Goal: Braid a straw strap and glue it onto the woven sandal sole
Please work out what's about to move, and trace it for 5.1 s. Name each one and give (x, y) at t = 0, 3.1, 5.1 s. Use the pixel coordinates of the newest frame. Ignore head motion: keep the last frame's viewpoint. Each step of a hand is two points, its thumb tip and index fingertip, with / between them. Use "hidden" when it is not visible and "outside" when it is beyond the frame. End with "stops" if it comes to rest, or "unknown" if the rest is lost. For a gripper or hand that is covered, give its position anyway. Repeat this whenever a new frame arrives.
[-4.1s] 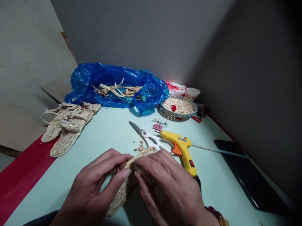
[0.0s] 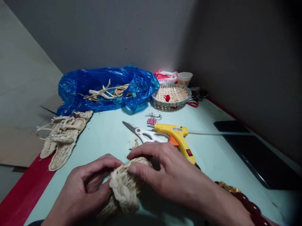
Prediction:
woven straw sandal sole with braided strap: (124, 186) (35, 160) (30, 164)
left hand: (124, 174)/(127, 173) (31, 149)/(31, 151) (27, 153)/(25, 155)

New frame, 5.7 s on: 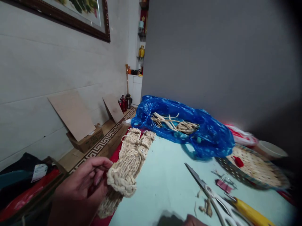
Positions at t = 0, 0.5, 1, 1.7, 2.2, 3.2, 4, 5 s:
woven straw sandal sole with braided strap: (144, 192) outside outside outside outside outside outside outside

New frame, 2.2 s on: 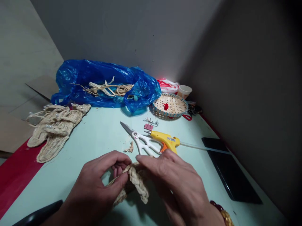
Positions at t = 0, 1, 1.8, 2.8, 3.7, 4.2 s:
woven straw sandal sole with braided strap: (128, 181) (128, 195) (119, 196) (122, 183) (125, 184) (124, 186)
left hand: (125, 169)/(131, 170) (136, 173)/(138, 172) (132, 172)/(133, 164) (127, 161)/(119, 153) (131, 163)/(121, 157) (128, 167)/(121, 160)
right hand: (149, 180)/(136, 165) (148, 180)/(139, 180) (140, 188)/(122, 180) (139, 175)/(131, 160) (141, 171)/(137, 167) (140, 182)/(135, 163)

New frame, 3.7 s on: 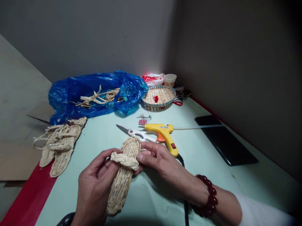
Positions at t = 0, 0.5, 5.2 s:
woven straw sandal sole with braided strap: (124, 174) (121, 175) outside
left hand: (126, 156)/(119, 154) (124, 160)/(118, 156) outside
right hand: (135, 160)/(131, 158) (131, 167)/(127, 154) (81, 203)/(86, 195)

